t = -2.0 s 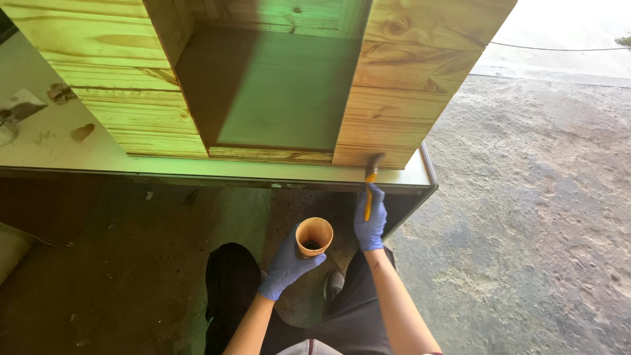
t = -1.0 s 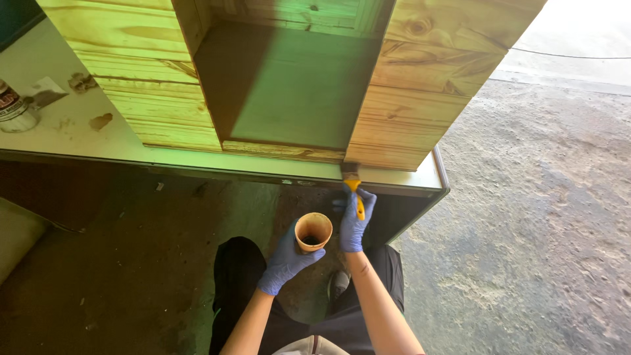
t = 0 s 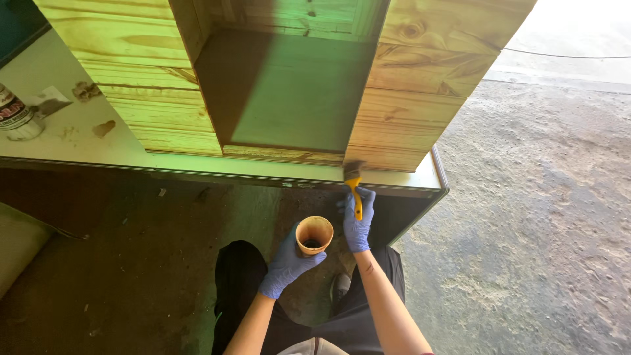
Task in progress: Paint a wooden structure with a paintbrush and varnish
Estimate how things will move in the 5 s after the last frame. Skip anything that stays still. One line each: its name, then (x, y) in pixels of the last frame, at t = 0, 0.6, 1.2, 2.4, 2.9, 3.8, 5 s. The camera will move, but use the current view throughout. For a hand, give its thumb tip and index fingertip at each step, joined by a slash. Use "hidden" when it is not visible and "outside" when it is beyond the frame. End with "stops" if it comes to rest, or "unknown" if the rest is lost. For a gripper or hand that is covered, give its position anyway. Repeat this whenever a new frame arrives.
paper cup of varnish: (314, 236) (320, 238) (334, 236) (350, 233) (351, 233) (327, 229) (329, 233)
yellow-handled paintbrush: (354, 188) (403, 187) (405, 183) (430, 165) (445, 161) (445, 154) (444, 41)
left hand: (332, 259)/(316, 231) (337, 262)/(322, 228) (352, 263)/(333, 222) (356, 253)/(353, 219) (358, 254)/(356, 222) (336, 248)/(327, 217) (337, 253)/(332, 225)
right hand: (351, 194)/(356, 190) (401, 195)/(404, 189) (403, 194)/(408, 189) (434, 172)/(435, 171) (450, 168)/(450, 164) (453, 163)/(451, 159) (459, 56)/(458, 47)

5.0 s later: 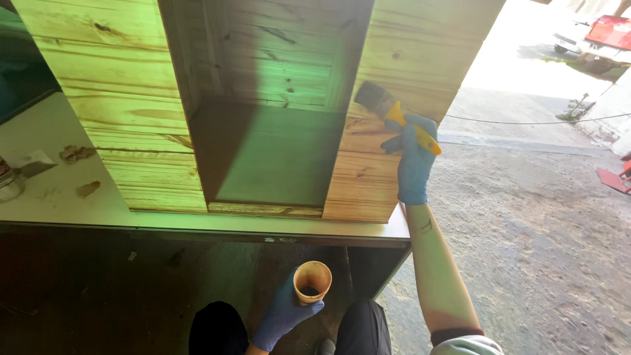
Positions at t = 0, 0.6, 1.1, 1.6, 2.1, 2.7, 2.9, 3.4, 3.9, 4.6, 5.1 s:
paper cup of varnish: (312, 282) (329, 221) (331, 197) (332, 203) (329, 206) (324, 211) (329, 213) (331, 202) (352, 161) (332, 244) (315, 297)
yellow-handled paintbrush: (396, 115) (437, 127) (387, 115) (404, 115) (394, 112) (446, 129) (406, 121) (433, 88) (425, 83) (414, 233) (335, 284)
left hand: (320, 302)/(315, 274) (334, 219)/(325, 200) (347, 227)/(331, 186) (349, 243)/(334, 196) (346, 244)/(331, 200) (342, 242)/(326, 202) (346, 245)/(331, 206) (345, 234)/(333, 192) (376, 210)/(368, 157) (341, 273)/(340, 223) (337, 323)/(325, 269)
right hand: (408, 126)/(407, 119) (441, 130)/(437, 129) (389, 124)/(389, 119) (414, 120)/(412, 118) (400, 113)/(402, 112) (447, 136)/(441, 133) (408, 131)/(400, 134) (435, 93)/(445, 87) (430, 86)/(432, 82) (454, 239)/(430, 226) (330, 292)/(332, 286)

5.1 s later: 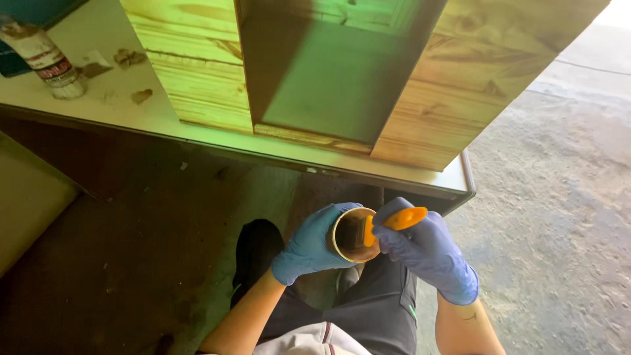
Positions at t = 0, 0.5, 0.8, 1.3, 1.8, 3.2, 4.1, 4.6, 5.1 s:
paper cup of varnish: (355, 236) (346, 230) (339, 214) (333, 121) (345, 15) outside outside outside outside
yellow-handled paintbrush: (380, 227) (376, 222) (374, 211) (415, 120) outside outside outside outside outside
left hand: (373, 264)/(370, 209) (353, 257)/(351, 208) (349, 241)/(342, 197) (346, 147)/(348, 101) (357, 39)/(355, 4) outside outside outside outside
right hand: (373, 235)/(374, 228) (378, 226)/(379, 224) (380, 219)/(380, 211) (443, 136)/(438, 132) (528, 8)/outside outside outside outside outside

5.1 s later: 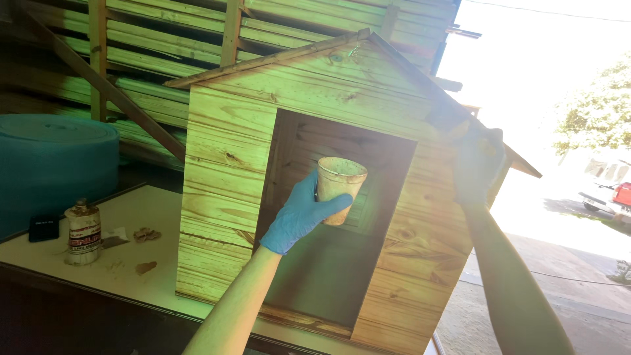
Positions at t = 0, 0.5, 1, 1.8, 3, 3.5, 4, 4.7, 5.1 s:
paper cup of varnish: (339, 187) (343, 189) (341, 192) (345, 202) (334, 204) (325, 204) (304, 202) (258, 201) (245, 202)
yellow-handled paintbrush: (459, 130) (425, 96) (391, 87) (457, 138) (466, 160) (417, 169) (361, 152) (300, 135) (283, 131)
left hand: (355, 201)/(345, 180) (361, 205)/(348, 181) (356, 211)/(344, 183) (355, 215)/(351, 191) (343, 216)/(342, 194) (340, 220)/(330, 199) (320, 218)/(309, 193) (272, 216)/(262, 192) (257, 216)/(247, 194)
right hand: (472, 134)/(474, 135) (445, 96)/(443, 99) (406, 83)/(408, 81) (495, 144)/(496, 162) (482, 165)/(481, 166) (404, 171)/(412, 164) (352, 154)/(361, 158) (291, 139)/(302, 138) (276, 134)/(285, 134)

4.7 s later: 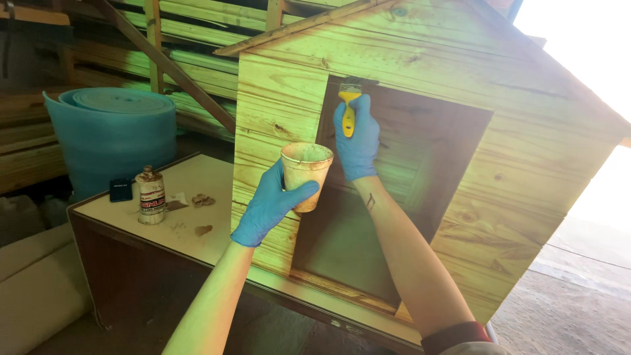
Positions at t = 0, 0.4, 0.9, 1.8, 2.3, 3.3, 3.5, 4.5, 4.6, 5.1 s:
paper cup of varnish: (305, 174) (292, 174) (305, 177) (318, 178) (308, 178) (325, 163) (330, 165) (330, 153) stops
yellow-handled paintbrush: (349, 104) (332, 99) (364, 108) (446, 138) (380, 113) (422, 60) (454, 72) (428, 7) (448, 3) (425, 13)
left hand: (318, 189)/(309, 164) (304, 189)/(294, 166) (317, 192)/(307, 169) (329, 192)/(320, 169) (320, 191)/(312, 168) (334, 172)/(331, 152) (337, 174)/(335, 152) (339, 165)/(336, 140) stops
right hand: (339, 108)/(351, 107) (324, 102)/(334, 102) (360, 115)/(371, 118) (441, 140)/(443, 152) (373, 116)/(385, 117) (426, 71)/(433, 71) (466, 80)/(465, 84) (446, 7)/(439, 8) (471, 6)/(464, 11) (432, 15)/(434, 7)

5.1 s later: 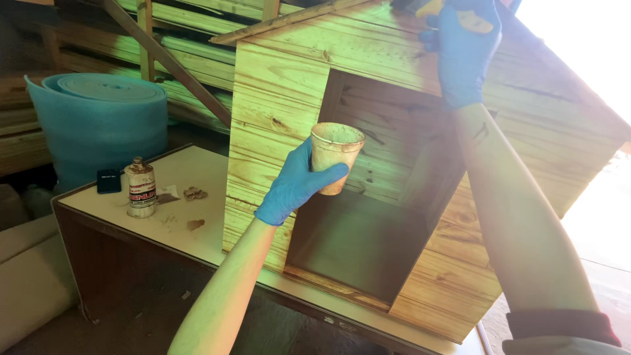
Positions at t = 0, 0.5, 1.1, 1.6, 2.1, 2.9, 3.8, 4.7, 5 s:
paper cup of varnish: (334, 156) (334, 155) (333, 156) (326, 159) (298, 158) (286, 162) (231, 162) (249, 154) (245, 156)
yellow-handled paintbrush: (439, 11) (476, 29) (471, 29) (456, 28) (349, 52) (448, 30) (288, 47) (351, 34) (306, 45)
left hand: (343, 167)/(341, 142) (343, 168)/(340, 142) (341, 169)/(338, 143) (334, 171)/(330, 149) (305, 169)/(303, 144) (293, 172)/(290, 151) (242, 171)/(236, 150) (257, 162)/(254, 143) (254, 162)/(250, 143)
right hand: (446, 14)/(449, 5) (478, 38)/(483, 42) (469, 36)/(478, 38) (452, 30)/(460, 37) (353, 62)/(361, 63) (438, 22)/(447, 24) (286, 51)/(290, 45) (348, 36)/(352, 34) (302, 51)/(309, 47)

